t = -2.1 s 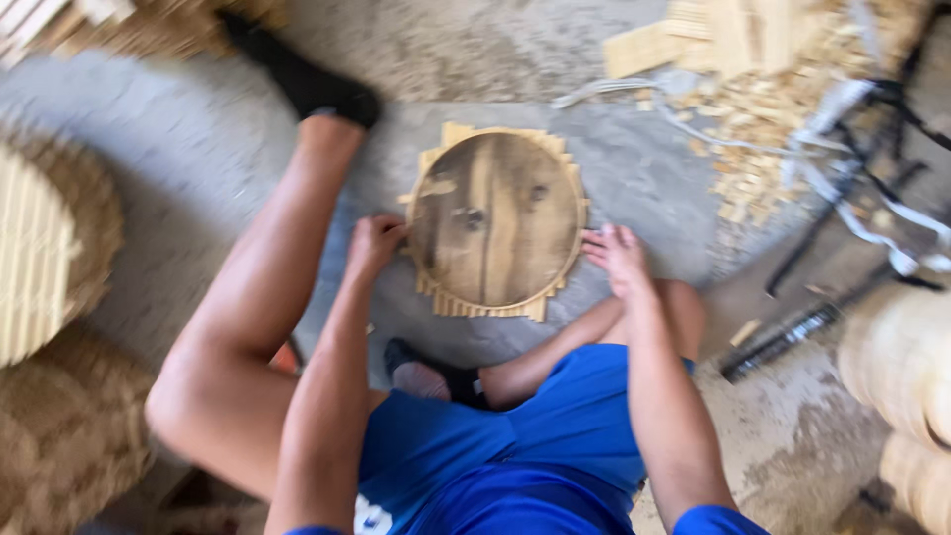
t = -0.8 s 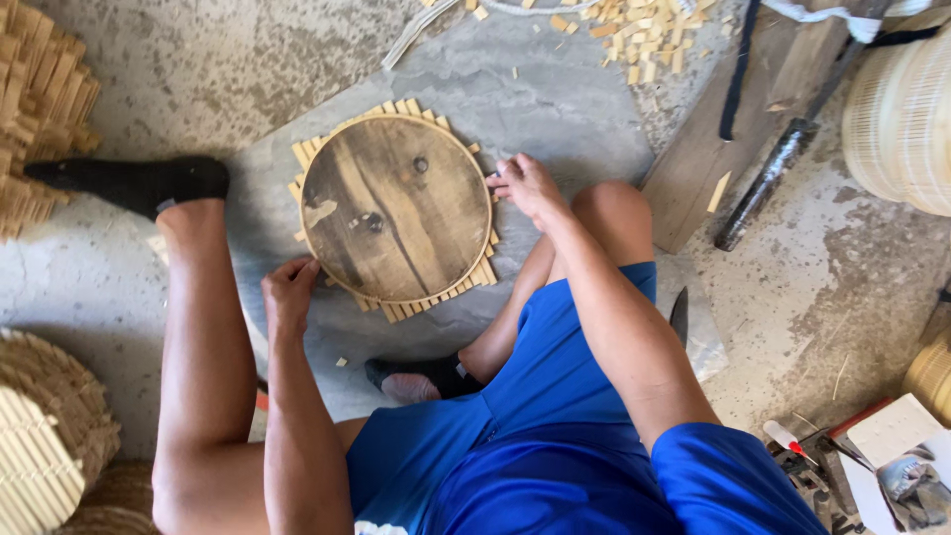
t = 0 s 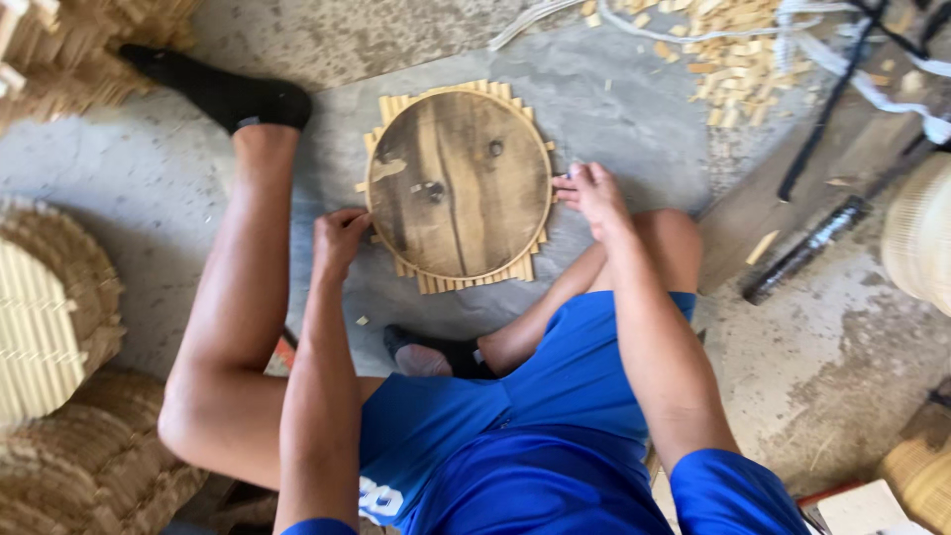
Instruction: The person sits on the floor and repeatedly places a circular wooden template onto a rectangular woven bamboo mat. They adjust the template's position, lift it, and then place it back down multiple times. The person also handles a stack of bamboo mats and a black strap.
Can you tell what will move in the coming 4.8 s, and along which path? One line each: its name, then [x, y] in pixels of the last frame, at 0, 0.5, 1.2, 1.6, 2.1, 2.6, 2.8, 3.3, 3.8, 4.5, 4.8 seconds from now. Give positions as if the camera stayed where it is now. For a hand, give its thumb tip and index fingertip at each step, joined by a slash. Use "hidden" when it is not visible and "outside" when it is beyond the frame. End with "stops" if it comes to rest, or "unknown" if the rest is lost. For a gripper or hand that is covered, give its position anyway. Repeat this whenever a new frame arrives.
round wooden template: [458, 184] [439, 189] [411, 181] [405, 180] [402, 182] [408, 187] [413, 187] [438, 192] [442, 197] [431, 182] [425, 177]
left hand: [369, 217]/[366, 213] [455, 225]/[434, 161] [429, 198]/[422, 159] [430, 200]/[424, 160] [428, 201]/[422, 149] [430, 203]/[422, 152] [434, 202]/[424, 153] [448, 213]/[441, 160] [466, 238]/[442, 160] [447, 208]/[427, 147] [430, 187]/[424, 137]
right hand: [576, 166]/[570, 172] [580, 157]/[580, 158] [329, 149]/[328, 143] [323, 168]/[323, 165] [327, 133]/[331, 138] [362, 105]/[361, 102] [404, 86]/[403, 81] [521, 139]/[524, 135] [530, 157]/[533, 154] [513, 231]/[519, 227] [401, 269]/[397, 259]

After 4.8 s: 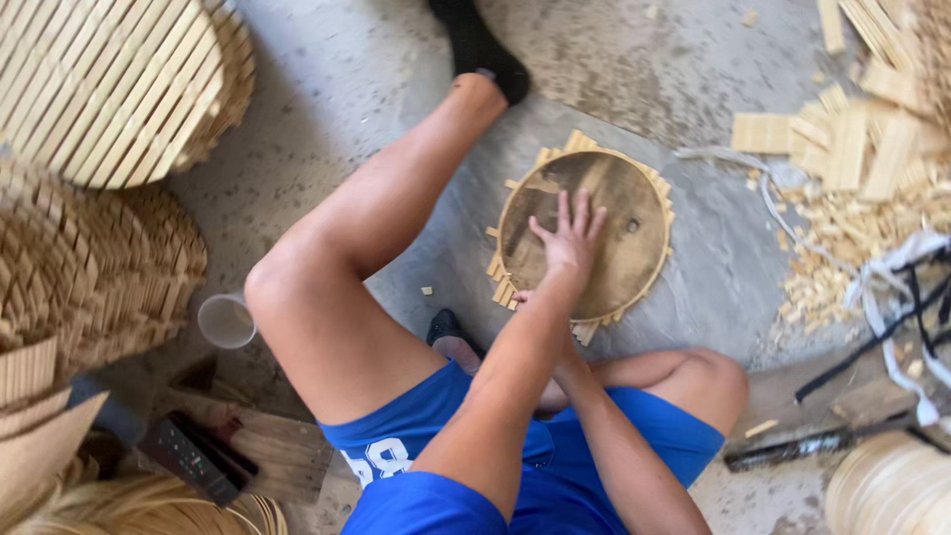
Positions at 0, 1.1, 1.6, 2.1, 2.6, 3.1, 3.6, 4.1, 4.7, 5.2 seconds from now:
round wooden template: [582, 236] [579, 217] [578, 214] [581, 214] [597, 220] [596, 245] [669, 27] stops
woven bamboo slat mat: [508, 291] [508, 291] [508, 291] [508, 291] [508, 291] [508, 291] [508, 291] [599, 237] outside outside
small blue marking tool: hidden hidden hidden [569, 318] [715, 271] [667, 279] [710, 269] [671, 259] [675, 260] [680, 281]
left hand: [580, 247]/[604, 207] [591, 240]/[612, 191] [583, 235]/[606, 185] [568, 232]/[599, 191] [575, 276]/[607, 198] [505, 217]/[497, 221] [560, 122]/[557, 126] [534, 200]/[533, 200] outside [649, 264]/[654, 257]
right hand: [523, 299]/[524, 289] [501, 274]/[496, 263] [510, 284]/[503, 274] [575, 330]/[566, 324] [713, 277]/[714, 264] [682, 280]/[672, 277] [723, 270]/[707, 268] [687, 256]/[667, 259] [693, 246]/[672, 249] [694, 291]/[681, 280]

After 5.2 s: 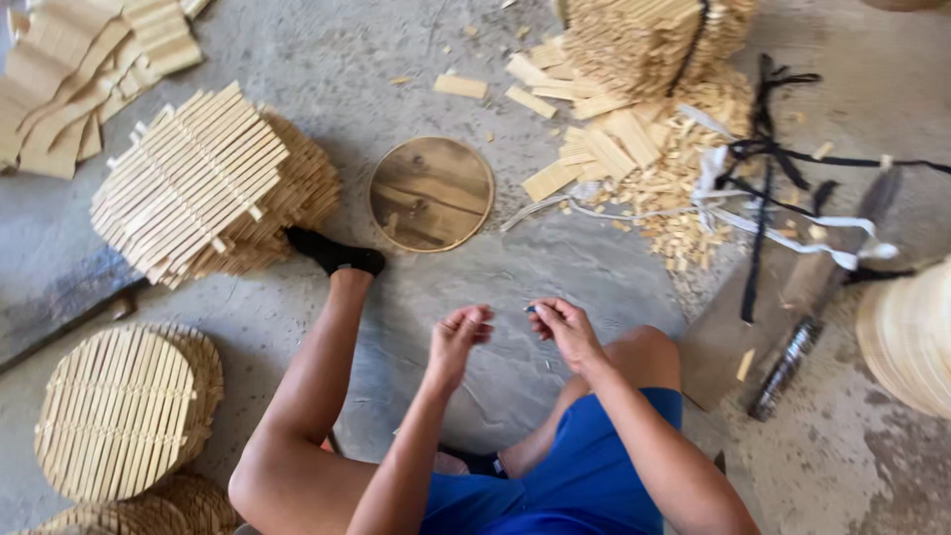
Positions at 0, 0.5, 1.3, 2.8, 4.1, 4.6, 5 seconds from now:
round wooden template: [431, 195] [431, 195] [431, 195] [431, 195] [380, 252] [364, 274] [364, 274]
small blue marking tool: [530, 309] [584, 371] outside hidden [563, 358] [533, 277] [506, 159]
left hand: [475, 313]/[484, 307] [580, 377]/[582, 381] [852, 423]/[871, 415] [376, 325]/[385, 327] [333, 288]/[335, 298] [376, 237]/[384, 227] [506, 181]/[510, 163]
right hand: [542, 309]/[534, 308] [599, 377]/[587, 373] outside [565, 248]/[571, 251] [562, 353]/[559, 361] [546, 278]/[546, 276] [505, 161]/[507, 162]

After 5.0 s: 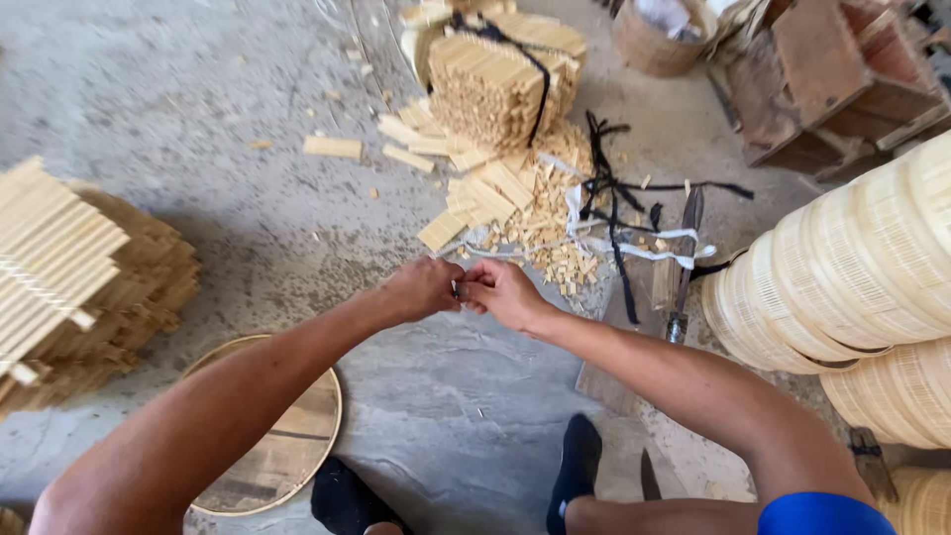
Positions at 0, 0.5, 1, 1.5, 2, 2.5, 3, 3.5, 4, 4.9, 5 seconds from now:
stack of bamboo mats: [502, 82] [472, 54] [484, 55] [504, 64] [534, 108] [549, 122] [551, 131] [556, 121] [554, 108] [562, 140] [569, 131]
black fabric strap: [513, 45] [506, 23] [479, 30] [508, 57] [521, 107] [536, 120] [511, 115] [508, 71] [532, 99] [522, 90] [518, 79]
left hand: [458, 308]/[456, 287] [436, 241]/[431, 245] [442, 255]/[436, 259] [442, 259]/[435, 262] [439, 260]/[433, 266] [428, 249]/[425, 253] [550, 170]/[548, 161] [563, 160]/[560, 152] [563, 151]/[562, 146] [572, 117]/[574, 112] [575, 116]/[574, 114]
right hand: [461, 291]/[462, 291] [507, 43]/[515, 42] [502, 48]/[503, 37] [516, 84]/[527, 84] [536, 125]/[555, 122] [564, 132]/[568, 134] [508, 97]/[510, 103] [481, 5]/outside [601, 85]/[604, 92] [520, 72]/[526, 72] [513, 66]/[520, 68]

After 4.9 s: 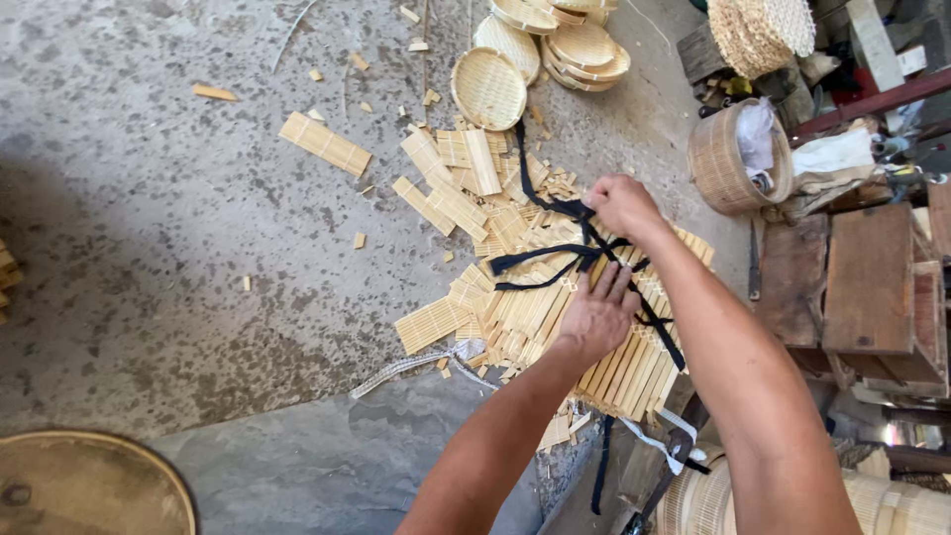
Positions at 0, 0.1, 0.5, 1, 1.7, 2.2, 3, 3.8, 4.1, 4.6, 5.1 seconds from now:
stack of bamboo mats: [597, 315] [609, 308] [604, 298] [607, 290] [610, 287] [565, 292] [563, 294] [578, 288] [577, 294] [554, 305] [618, 311]
black fabric strap: [582, 223] [589, 213] [584, 219] [650, 178] [624, 293] [723, 433] [639, 398] stops
black fabric strap: hidden hidden hidden hidden hidden [560, 238] [398, 294] [333, 257] [371, 250] [415, 216] [467, 175]
left hand: [628, 309]/[628, 294] [631, 307]/[627, 295] [636, 310]/[632, 298] [631, 316]/[632, 297] [615, 291]/[611, 282] [513, 208]/[517, 171] [400, 278]/[401, 280] [335, 248]/[340, 239] [345, 196]/[340, 198] unknown
right hand: [589, 198]/[594, 200] [590, 192]/[594, 197] [598, 154]/[598, 149] [663, 77]/[677, 88] [641, 341]/[638, 332] [776, 421]/[766, 418] [578, 311]/[581, 293] [577, 289]/[588, 265] [567, 294]/[579, 271] [538, 302]/[546, 284] unknown

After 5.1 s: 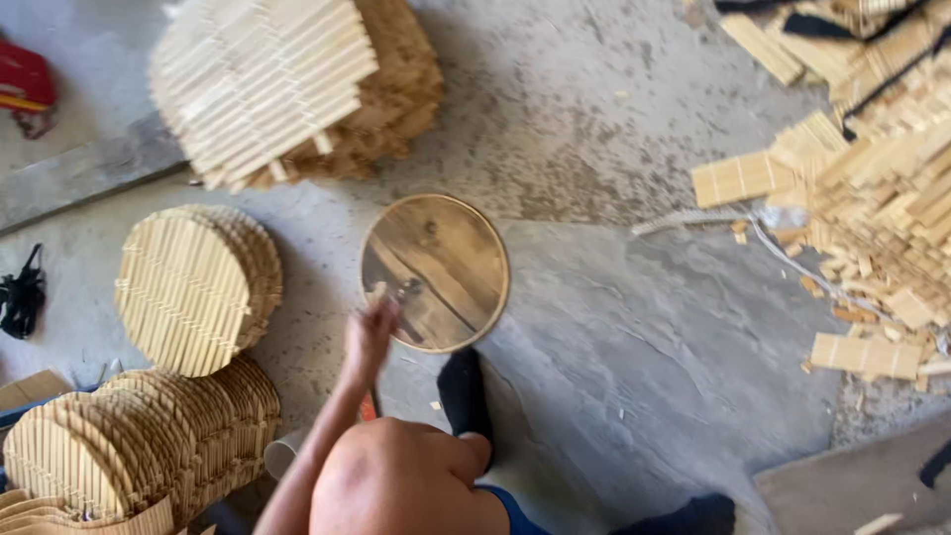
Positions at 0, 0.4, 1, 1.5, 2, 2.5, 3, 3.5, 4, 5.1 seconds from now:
woven bamboo slat mat: hidden hidden hidden hidden outside outside [712, 133] [593, 264] [594, 273] [633, 313]
small blue marking tool: hidden [494, 356] [512, 307] hidden hidden hidden hidden hidden hidden hidden
left hand: [411, 304]/[414, 305] [486, 368]/[486, 346] [376, 341]/[378, 332] [357, 329]/[367, 327] [470, 199]/[460, 208] [933, 30]/[903, 39] [543, 176]/[554, 156] [503, 286]/[499, 290] [519, 260]/[518, 258] [528, 271]/[530, 261]

